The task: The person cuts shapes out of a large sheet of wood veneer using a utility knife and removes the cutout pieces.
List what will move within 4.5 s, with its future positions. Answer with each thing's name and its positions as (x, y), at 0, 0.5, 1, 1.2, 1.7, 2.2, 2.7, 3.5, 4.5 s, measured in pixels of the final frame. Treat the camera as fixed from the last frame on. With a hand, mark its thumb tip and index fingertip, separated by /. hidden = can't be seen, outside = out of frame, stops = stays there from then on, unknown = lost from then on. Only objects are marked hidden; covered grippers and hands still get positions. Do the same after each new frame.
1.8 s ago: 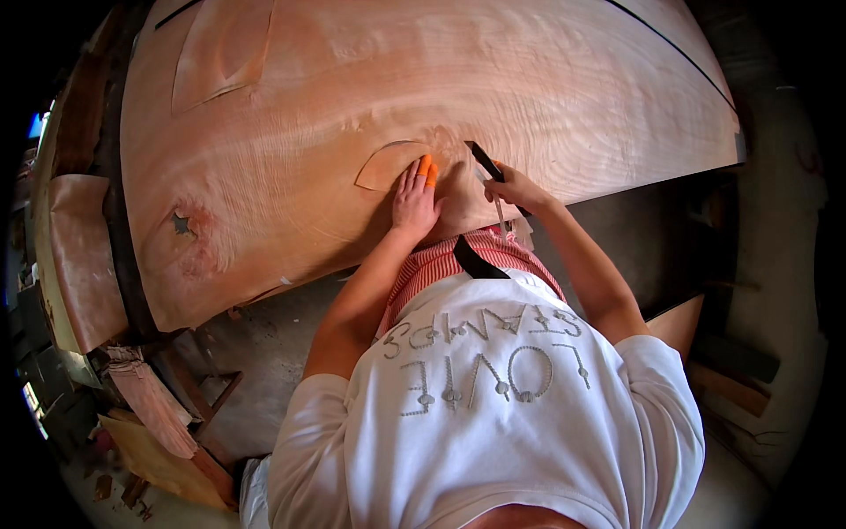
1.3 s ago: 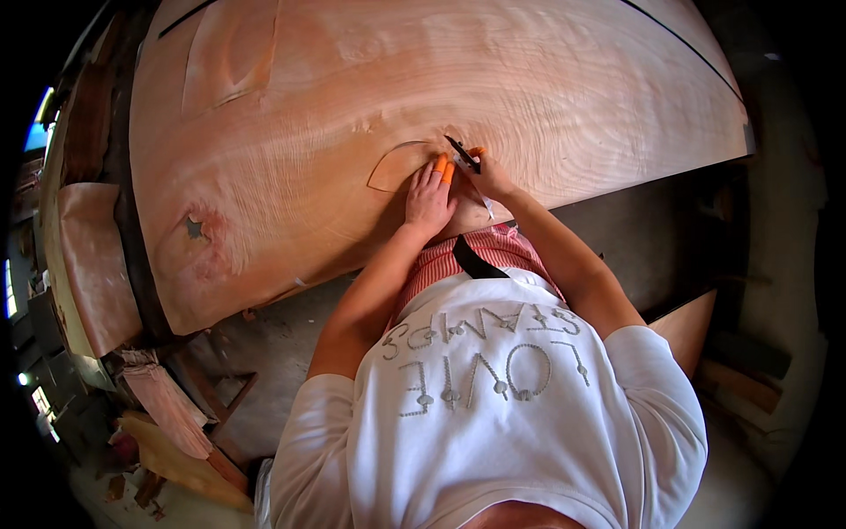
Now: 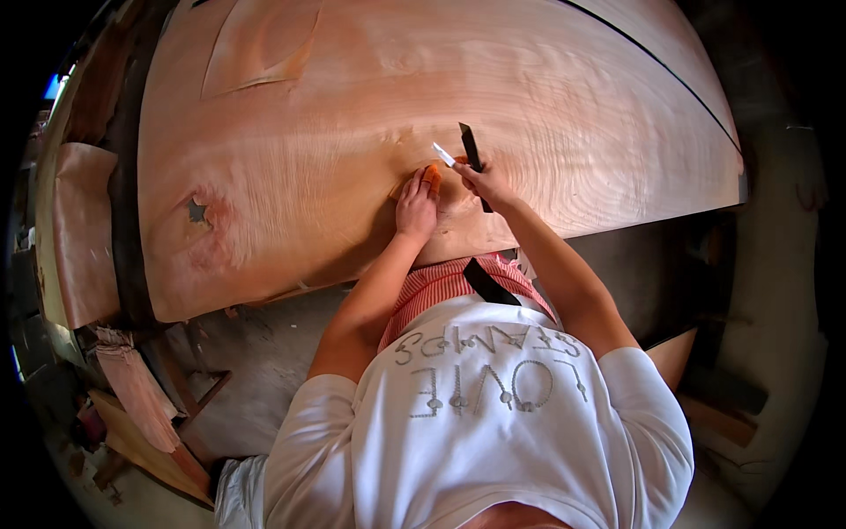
black utility knife: (475, 161) (457, 157) (478, 160) (474, 202) (489, 194) (416, 187) (421, 194) (564, 195) (492, 329)
rectangular veneer scrap with cutouts: (262, 42) (262, 42) (262, 42) (262, 42) (262, 42) (262, 42) (262, 42) (262, 42) (240, 72)
white tape strip: (446, 156) (450, 176) (483, 185) (455, 202) (482, 200) (401, 195) (405, 203) (416, 207) (416, 207)
left hand: (438, 197)/(436, 175) (430, 192)/(430, 180) (436, 186)/(435, 170) (438, 216)/(435, 202) (452, 240)/(449, 213) (402, 226)/(394, 200) (400, 223)/(396, 196) (361, 246)/(328, 225) (244, 115)/(247, 108)
right hand: (457, 166)/(453, 168) (446, 172)/(451, 175) (478, 178)/(480, 183) (460, 209)/(460, 215) (489, 209)/(492, 212) (402, 198)/(408, 201) (406, 200)/(412, 207) (567, 206)/(562, 182) (487, 329)/(489, 317)

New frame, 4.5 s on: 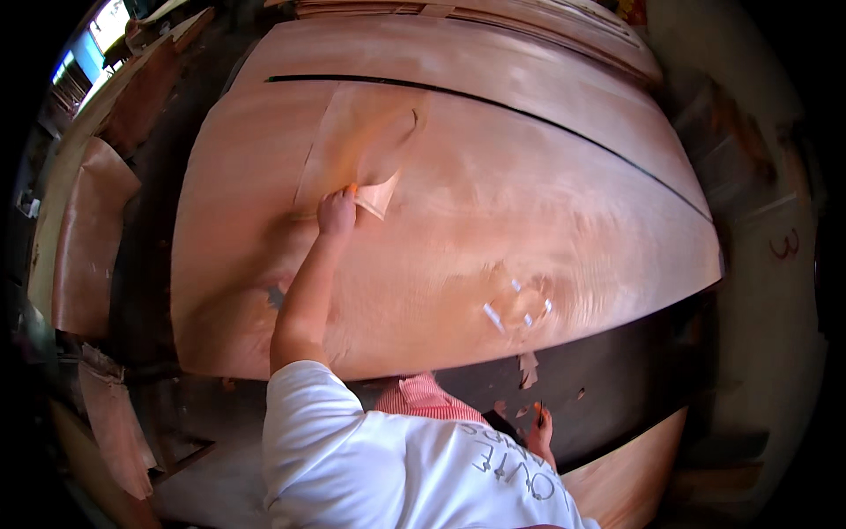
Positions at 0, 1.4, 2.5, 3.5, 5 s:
black utility knife: (541, 417) (362, 346) (274, 337) (279, 305) (280, 281)
rectangular veneer scrap with cutouts: (360, 152) (250, 305) (242, 313) (260, 309) (260, 309)
left hand: (348, 197)/(351, 190) (164, 281)/(163, 270) (269, 337)/(258, 314) (260, 304)/(250, 284) (270, 302)/(254, 285)
right hand: (536, 417)/(537, 407) (350, 344)/(349, 336) (283, 331)/(270, 317) (284, 317)/(289, 318) (299, 267)/(284, 277)

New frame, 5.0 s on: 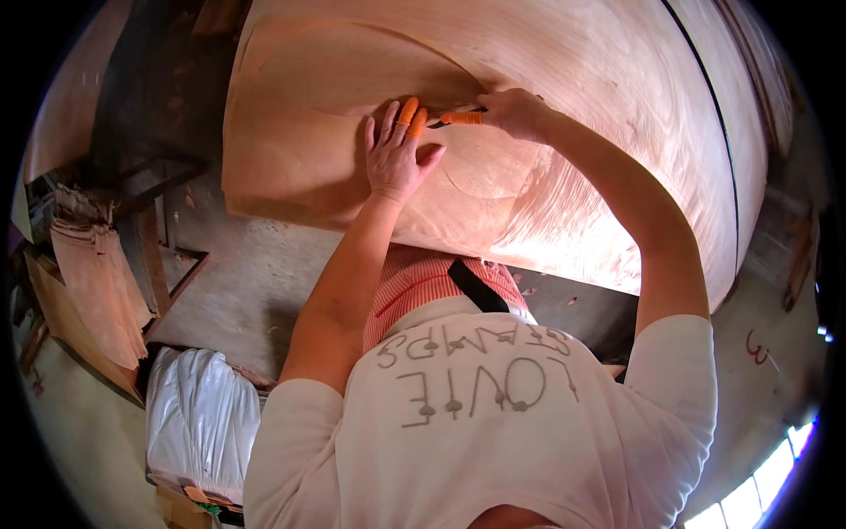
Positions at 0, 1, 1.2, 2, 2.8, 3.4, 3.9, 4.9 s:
black utility knife: (456, 118) (522, 138) (513, 165) (525, 222) (498, 179) (487, 179) (489, 181) (495, 189)
rectangular veneer scrap with cutouts: (377, 130) (377, 130) (377, 130) (377, 130) (377, 130) (373, 117) (372, 131) outside
leaf-shaped veneer patch: hidden hidden hidden (470, 159) (470, 159) (462, 144) stops
left hand: (440, 147)/(423, 114) (478, 160)/(493, 133) (478, 163)/(489, 128) (475, 163)/(488, 128) (325, 196)/(345, 171) (311, 192)/(335, 167) (314, 181)/(319, 151) outside
right hand: (498, 116)/(467, 116) (533, 152)/(536, 154) (519, 196)/(517, 174) (517, 227)/(527, 210) (511, 196)/(507, 174) (506, 195)/(498, 175) (507, 199)/(503, 176) (501, 205)/(506, 181)

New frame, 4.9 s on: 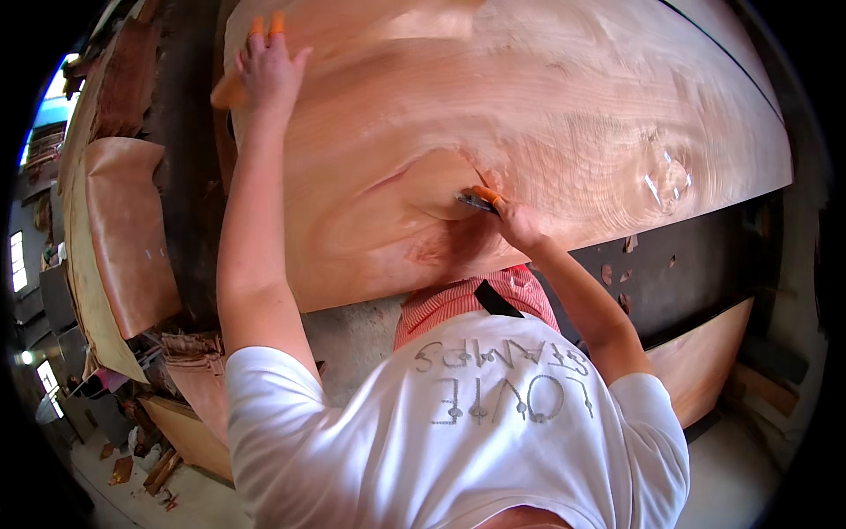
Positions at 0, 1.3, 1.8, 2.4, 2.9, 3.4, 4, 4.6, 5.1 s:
black utility knife: (478, 202) (525, 200) (556, 227) (585, 233) (549, 211) (498, 164) (501, 170) stops
rectangular veneer scrap with cutouts: (357, 24) (397, 57) stops
leaf-shaped veneer patch: (440, 184) (444, 181) (504, 208) (563, 192) (502, 186) (442, 174) (441, 186) stops
veneer piece with knot hole: hidden hidden (444, 187) (440, 186) (272, 223) hidden hidden hidden hidden
left hand: (300, 44)/(285, 24) (469, 220)/(467, 201) (461, 230)/(445, 196) (473, 211)/(473, 196) (252, 246)/(252, 243) (410, 215)/(382, 189) (419, 219)/(402, 193) stops
right hand: (492, 212)/(483, 190) (514, 210)/(509, 208) (541, 222)/(544, 228) (582, 220)/(585, 224) (538, 203)/(541, 210) (482, 175)/(484, 176) (488, 186)/(495, 183) stops

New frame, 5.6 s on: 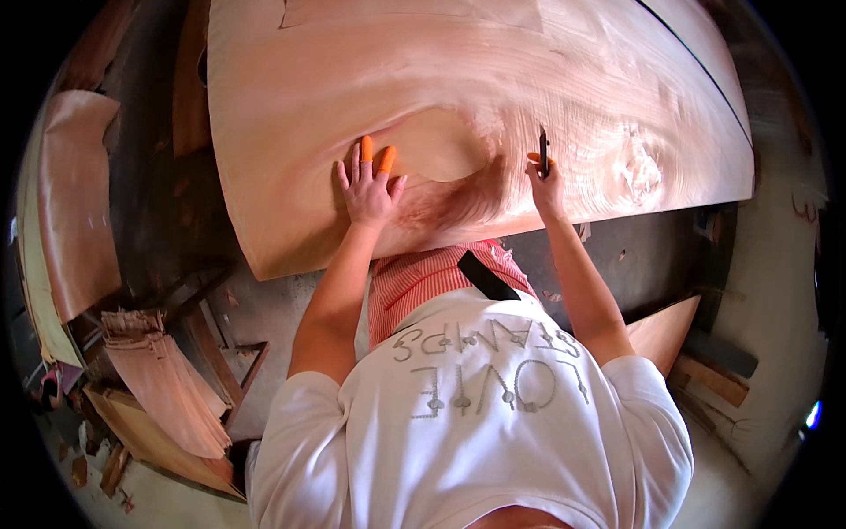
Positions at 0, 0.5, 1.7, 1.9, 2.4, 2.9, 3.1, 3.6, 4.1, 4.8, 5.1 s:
black utility knife: (543, 155) (642, 241) hidden hidden (715, 185) (528, 182) (503, 179) (415, 125) (391, 121) (522, 146) (532, 194)
white tape strip: hidden hidden (807, 195) (787, 197) (710, 206) (518, 205) (487, 183) (401, 144) (429, 171) (494, 145) (512, 176)
left hand: (402, 179)/(390, 151) (402, 181)/(392, 151) (379, 188)/(363, 152) (378, 191)/(362, 153) (387, 189)/(370, 153) (405, 180)/(387, 150) (406, 175)/(388, 149) (406, 172)/(392, 149) (399, 171)/(385, 142) (418, 173)/(399, 145) (469, 208)/(467, 169)
right hand: (528, 163)/(532, 159) (632, 235)/(629, 230) unknown

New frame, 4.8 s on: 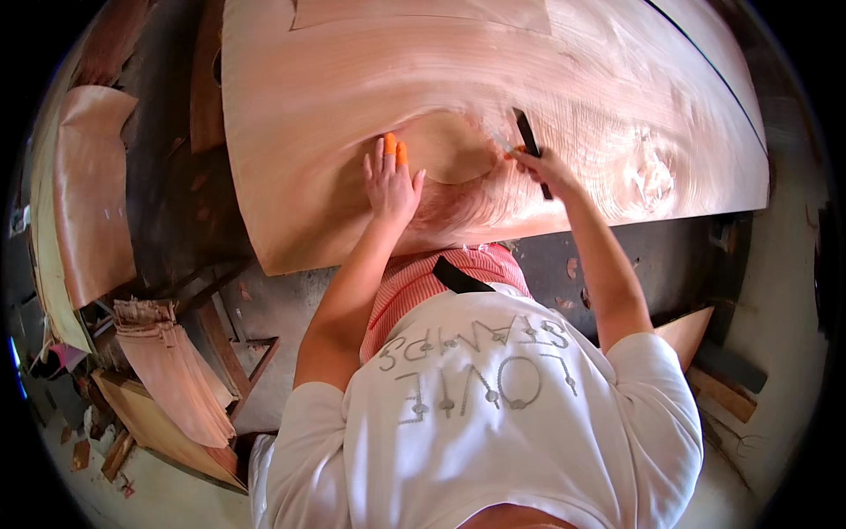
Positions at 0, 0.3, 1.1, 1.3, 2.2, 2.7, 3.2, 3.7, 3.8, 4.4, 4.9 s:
black utility knife: (531, 149) (541, 199) (513, 201) (539, 200) (479, 130) (478, 208) (500, 228) (544, 155) (552, 156) (588, 245) (543, 299)
rectangular veneer scrap with cutouts: (420, 12) (420, 12) (420, 12) (420, 12) (420, 12) (420, 12) (420, 12) (420, 12) (420, 12) (420, 12) (476, 45)
white tape strip: (502, 148) (521, 179) (496, 195) (522, 201) (456, 127) (456, 199) (458, 205) (452, 196) (452, 196) hidden hidden
large wood veneer sheet: (516, 82) (516, 82) (516, 82) (516, 82) (516, 82) (516, 82) (516, 82) (516, 82) (513, 77) (506, 98) (506, 98)
left hand: (426, 175)/(408, 146) (477, 211)/(475, 172) (481, 214)/(487, 179) (482, 214)/(486, 178) (440, 140)/(439, 130) (446, 207)/(453, 179) (450, 239)/(459, 202) (371, 176)/(345, 148) (362, 176)/(330, 149) (386, 102)/(366, 57) (396, 75)/(394, 73)
right hand: (513, 154)/(509, 160) (527, 192)/(518, 193) (500, 212)/(500, 215) (535, 211)/(535, 214) (466, 144)/(471, 151) (463, 204)/(457, 208) (488, 221)/(481, 232) (556, 169)/(554, 149) (563, 171)/(561, 147) (585, 252)/(591, 234) (539, 296)/(539, 282)

